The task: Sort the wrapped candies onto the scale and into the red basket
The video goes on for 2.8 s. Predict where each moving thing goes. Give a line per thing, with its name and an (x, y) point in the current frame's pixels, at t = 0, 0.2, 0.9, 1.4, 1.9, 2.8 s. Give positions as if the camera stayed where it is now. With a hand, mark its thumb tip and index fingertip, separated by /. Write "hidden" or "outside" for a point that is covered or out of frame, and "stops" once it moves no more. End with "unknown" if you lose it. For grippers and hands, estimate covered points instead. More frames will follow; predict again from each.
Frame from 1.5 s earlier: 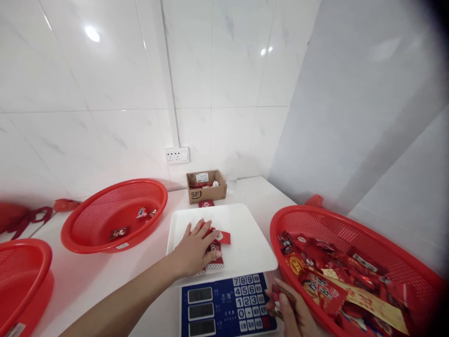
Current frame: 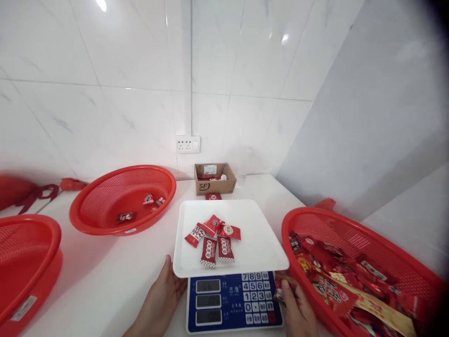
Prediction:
white plastic tray: (230, 238) (225, 242) (209, 247) (206, 249) (204, 249) (210, 246)
small dark red candy: (280, 288) (277, 292) (267, 292) (271, 275) hidden hidden
left hand: (173, 255)/(187, 251) (167, 259)/(182, 255) (125, 267)/(129, 252) (133, 250)/(145, 240) (151, 260)/(164, 254) (154, 261)/(164, 253)
right hand: (282, 279)/(279, 277) (279, 281)/(273, 278) (271, 289)/(266, 281) (274, 269)/(270, 261) (247, 222)/(247, 217) (247, 257)/(240, 250)

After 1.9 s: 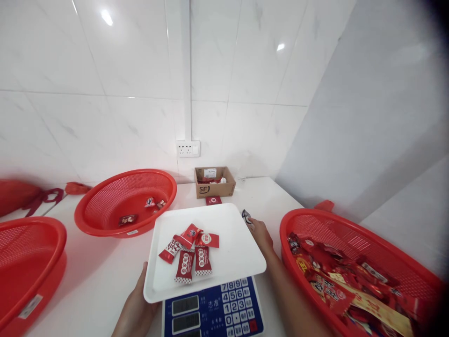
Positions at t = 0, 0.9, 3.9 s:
right hand: (247, 224)/(246, 219) (246, 258)/(239, 251) unknown

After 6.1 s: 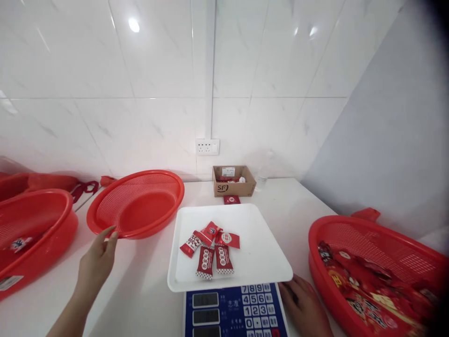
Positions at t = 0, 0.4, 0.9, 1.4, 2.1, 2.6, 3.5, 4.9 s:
red candy with white patterned end: (191, 244) (196, 245) (160, 209) hidden hidden hidden hidden hidden
dark red candy with checkered ends: (205, 262) (205, 262) (205, 262) (209, 245) (158, 205) stops
red candy with dark emblem: (210, 232) (210, 232) (210, 232) (210, 232) (213, 226) hidden hidden (145, 213)
right hand: (280, 283)/(275, 278) (280, 284)/(275, 279) (282, 281)/(278, 280) (282, 282)/(278, 283) (281, 281)/(277, 280) (280, 280)/(276, 282) (280, 281)/(275, 281) (287, 306)/(277, 289)

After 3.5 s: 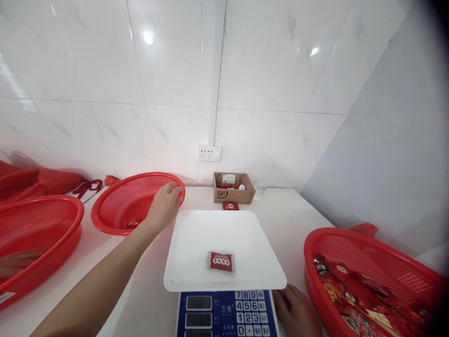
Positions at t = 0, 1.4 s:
left hand: (185, 200)/(190, 197) (154, 248)/(162, 237)
right hand: (274, 290)/(270, 291) (280, 316)/(271, 299)

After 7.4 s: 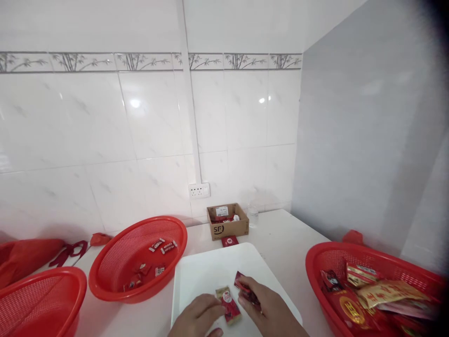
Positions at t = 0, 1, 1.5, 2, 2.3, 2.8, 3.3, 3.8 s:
red and gold candy in pale wrapper: (228, 304) (204, 281) (205, 280) (207, 272) (207, 275) (206, 269) stops
dark red candy with picture: (247, 298) (236, 290) (228, 305) (221, 288) (225, 289) (228, 300) (219, 295) (225, 299)
dark red candy with white lettering: (242, 282) (249, 301) (239, 283) (240, 284) (241, 285) (231, 273) (235, 274) (231, 273)
left hand: (224, 330)/(231, 314) (206, 278)/(214, 275) (209, 285)/(215, 269) (201, 275)/(216, 270) (211, 278)/(217, 275) (227, 303)/(233, 296) (210, 282)/(218, 281) (230, 302)/(227, 272)
right hand: (240, 296)/(233, 286) (240, 303)/(230, 280) (239, 310)/(226, 291) (231, 295)/(217, 291) (247, 298)/(233, 285) (241, 285)/(228, 275) (226, 311)/(214, 295) (239, 295)/(226, 275)

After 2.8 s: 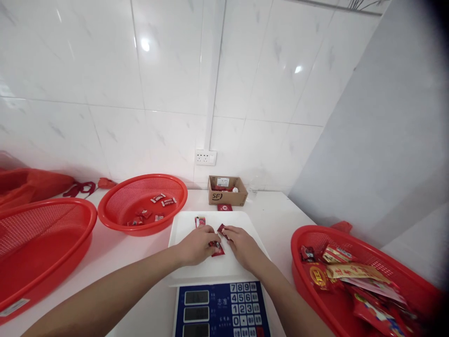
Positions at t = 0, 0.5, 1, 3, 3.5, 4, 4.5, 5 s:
dark red candy with picture: (217, 248) (210, 244) (214, 247) (213, 239) stops
bright orange-red candy: hidden hidden hidden hidden hidden hidden (248, 253) (203, 248)
dark red wrapped candy: hidden hidden hidden hidden hidden hidden (264, 261) (221, 258)
left hand: (215, 250)/(222, 246) (203, 232)/(210, 234) (218, 250)/(220, 228) (197, 239)/(199, 232) (195, 232)/(196, 224) (195, 232)/(197, 223) (208, 247)/(211, 240) (207, 240)/(203, 255)
right hand: (230, 240)/(220, 231) (214, 255)/(206, 243) (227, 246)/(218, 231) unknown

